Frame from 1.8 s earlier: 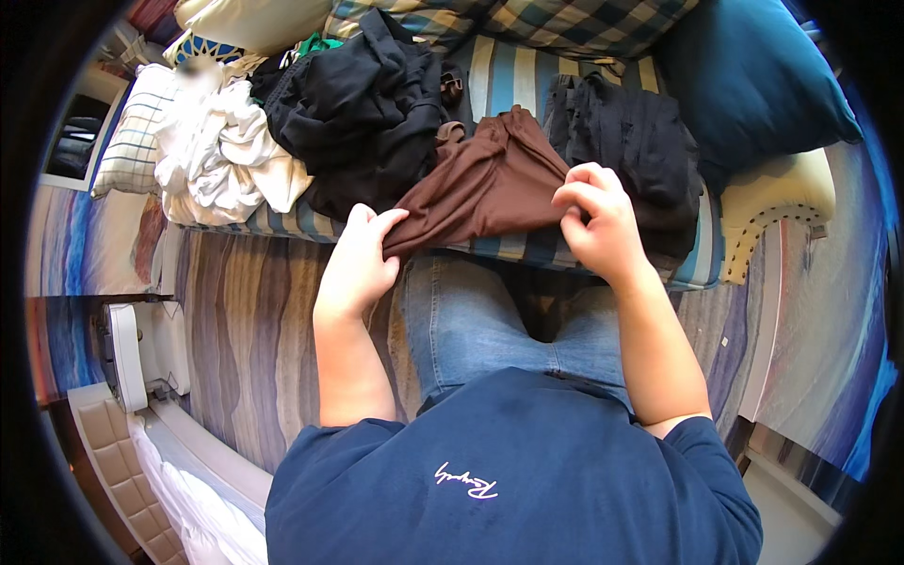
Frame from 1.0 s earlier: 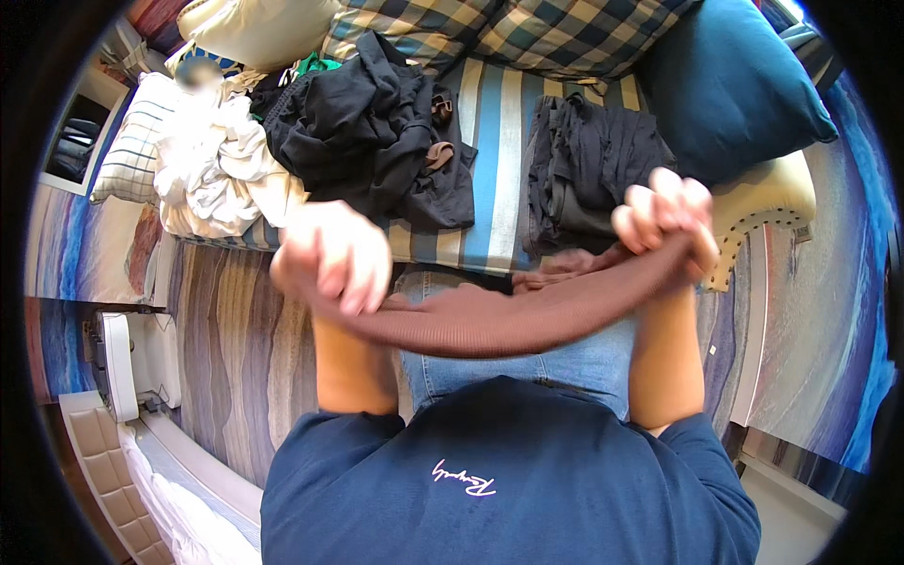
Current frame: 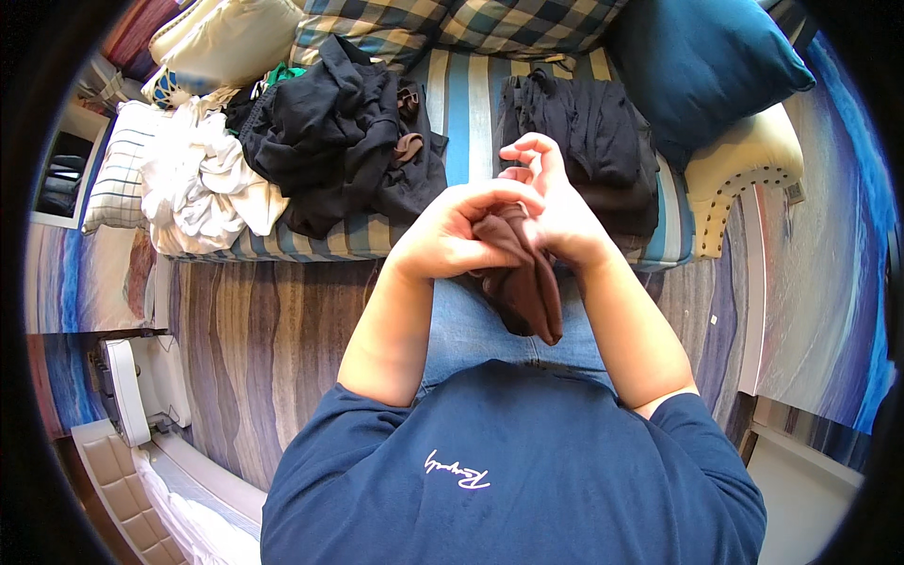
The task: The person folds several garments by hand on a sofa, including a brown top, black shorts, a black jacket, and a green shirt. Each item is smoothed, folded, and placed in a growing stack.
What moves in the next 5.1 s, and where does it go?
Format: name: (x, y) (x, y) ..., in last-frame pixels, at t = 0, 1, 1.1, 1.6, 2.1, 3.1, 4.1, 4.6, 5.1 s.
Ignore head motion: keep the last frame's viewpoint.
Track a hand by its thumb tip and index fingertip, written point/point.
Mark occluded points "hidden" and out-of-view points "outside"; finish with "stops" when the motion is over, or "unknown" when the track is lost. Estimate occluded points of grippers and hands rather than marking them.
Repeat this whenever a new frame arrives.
brown top: (520, 271) (631, 29) (600, 99) (596, 113) (572, 105) (574, 129) stops
black pants with white drawstring: (325, 124) (325, 124) (325, 124) (325, 124) (325, 124) (325, 124) (367, 164) (377, 169) (430, 221)
left hand: (519, 266)/(534, 209) (572, 39)/(544, 20) (545, 145)/(533, 129) (538, 143)/(538, 129) (581, 153)/(577, 109) (576, 141)/(563, 104) (489, 285)/(493, 245) (387, 196)/(379, 214) (363, 226)/(364, 237)
right hand: (511, 242)/(518, 147) (693, 78)/(702, 55) (660, 170)/(655, 145) (646, 154)/(651, 134) (582, 143)/(595, 109) (593, 140)/(598, 117) (476, 193)/(469, 191) (474, 227)/(488, 195) (493, 192)/(457, 192)

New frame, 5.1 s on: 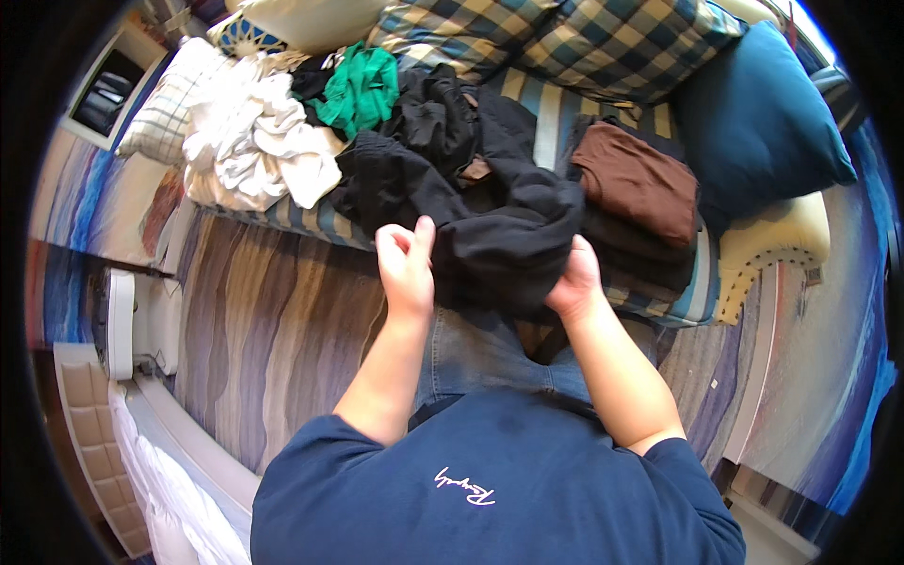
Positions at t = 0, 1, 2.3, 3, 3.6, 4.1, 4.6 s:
black pants with white drawstring: (480, 233) (529, 279) (537, 171) (437, 55) (469, 145) (472, 150) (474, 171)
left hand: (423, 222)/(418, 232) (492, 266)/(497, 227) (543, 150)/(531, 104) (329, 29)/(344, 1) (415, 204)/(441, 203) (481, 251)/(448, 197) (390, 223)/(415, 206)
right hand: (551, 220)/(518, 212) (585, 238)/(567, 228) (546, 27)/(526, 27) (500, 188)/(492, 190) (542, 215)/(548, 176) (535, 264)/(540, 205) (588, 241)/(607, 214)

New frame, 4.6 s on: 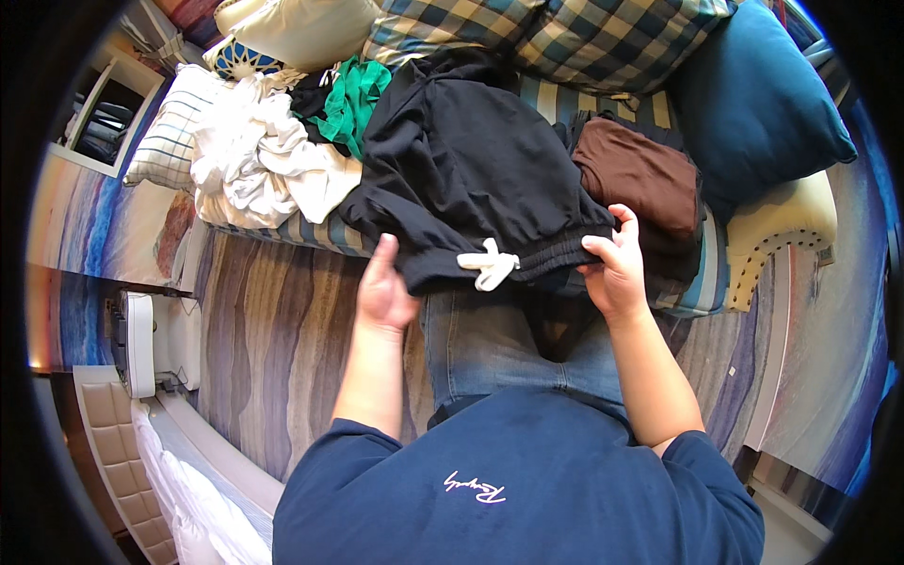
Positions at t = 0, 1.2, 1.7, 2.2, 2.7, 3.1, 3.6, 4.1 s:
black pants with white drawstring: (473, 177) (475, 161) (610, 188) (623, 189) (659, 167) (641, 182) (616, 200) (583, 78)
left hand: (394, 235)/(417, 217) (497, 245)/(480, 210) (529, 179)/(530, 163) (591, 148)/(588, 125) (568, 220)/(557, 162) (556, 193)/(551, 138) (536, 239)/(524, 203) (545, 141)/(611, 142)
right hand: (589, 238)/(608, 209) (564, 247)/(584, 226) (720, 161)/(709, 145) (719, 214)/(694, 209) (789, 239)/(807, 220) (762, 251)/(739, 226) (721, 247)/(702, 223) (741, 146)/(634, 70)

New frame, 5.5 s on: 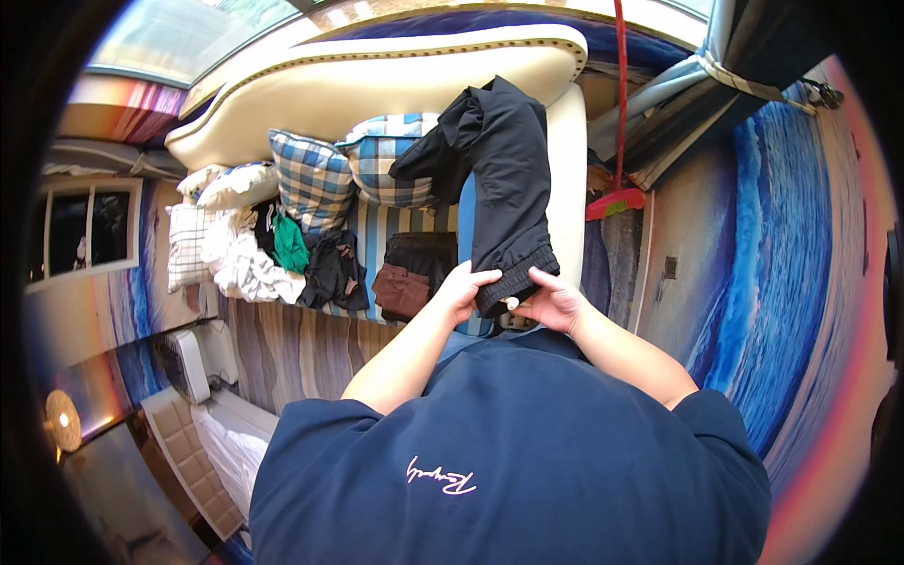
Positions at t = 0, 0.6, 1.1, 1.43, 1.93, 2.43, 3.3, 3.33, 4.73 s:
black pants with white drawstring: (506, 177) (503, 173) (466, 158) (445, 184) (467, 191) (471, 176) (496, 196) (496, 195) (479, 192)
left hand: (499, 271)/(500, 261) (501, 268)/(494, 229) (374, 193)/(381, 178) (407, 233)/(416, 203) (420, 254)/(422, 242) (472, 242)/(464, 238) (483, 285)/(468, 265) (482, 284)/(468, 263) (454, 137)/(470, 123)
right hand: (532, 269)/(515, 264) (493, 265)/(498, 227) (612, 209)/(613, 204) (538, 219)/(537, 222) (529, 223)/(535, 203) (485, 275)/(477, 238) (521, 286)/(522, 272) (521, 283)/(524, 268) (506, 209)/(490, 207)

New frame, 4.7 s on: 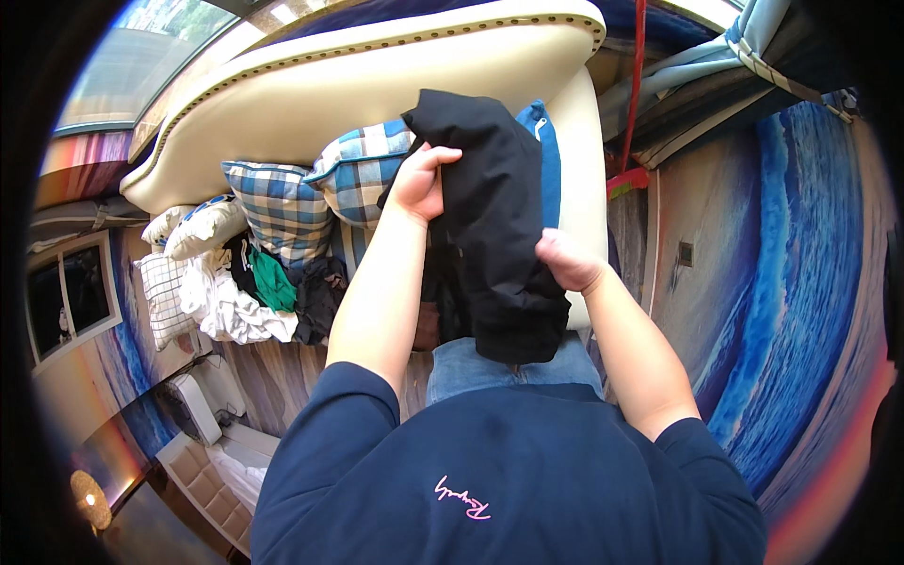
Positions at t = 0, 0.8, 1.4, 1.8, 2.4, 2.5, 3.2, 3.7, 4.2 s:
black pants with white drawstring: (497, 226) (531, 220) (529, 254) (522, 262) (537, 310) (538, 313) (541, 337) (546, 321) (550, 287)
left hand: (457, 156)/(476, 134) (480, 199)/(482, 166) (502, 250)/(519, 212) (455, 235)/(473, 179) (531, 302)/(539, 283) (532, 307)/(541, 287) (529, 334)/(524, 330) (534, 335)/(508, 336) (531, 211)/(504, 224)
right hand: (535, 247)/(509, 239) (577, 154)/(547, 135) (552, 182)/(514, 188) (584, 195)/(537, 189) (582, 229)/(575, 193) (580, 232)/(576, 200) (566, 273)/(565, 264) (572, 254)/(568, 240) (647, 217)/(580, 192)

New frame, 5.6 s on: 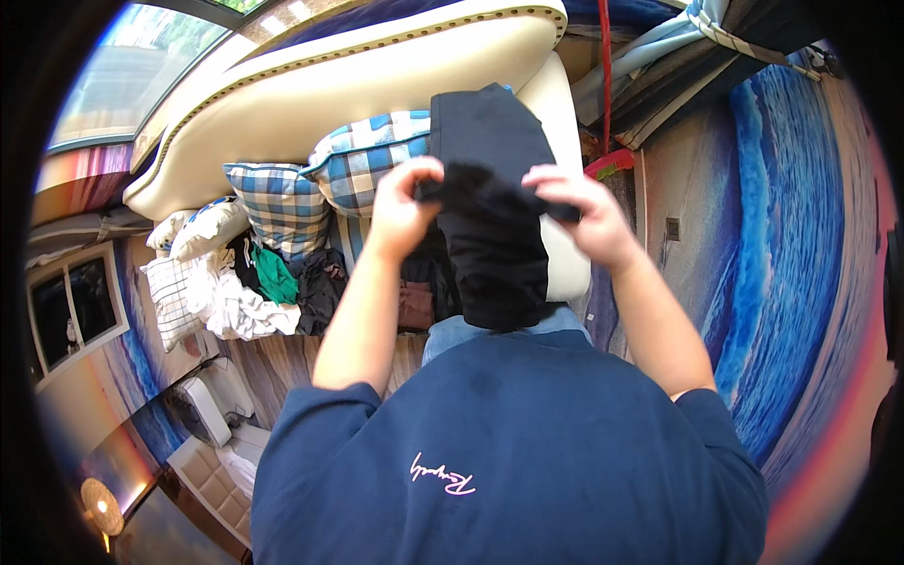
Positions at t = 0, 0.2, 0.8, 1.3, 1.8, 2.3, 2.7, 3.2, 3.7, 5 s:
black pants with white drawstring: (494, 205) (495, 213) (494, 228) (498, 256) (497, 186) (500, 186) (500, 196) (490, 187) (494, 186) (423, 337)
left hand: (442, 196)/(444, 156) (468, 280)/(462, 238) (480, 296)/(466, 275) (468, 311)/(480, 309) (441, 155)/(461, 159) (443, 193)/(456, 196) (465, 218)/(462, 225) (443, 203)/(446, 219) (451, 156)/(442, 154) (396, 334)/(384, 313)
right hand: (546, 213)/(542, 194) (545, 288)/(534, 275) (530, 303)/(545, 274) (548, 300)/(536, 309) (530, 171)/(539, 163) (551, 174)/(543, 165) (523, 240)/(544, 224) (542, 188)/(547, 190) (515, 156)/(525, 149) (439, 312)/(447, 286)

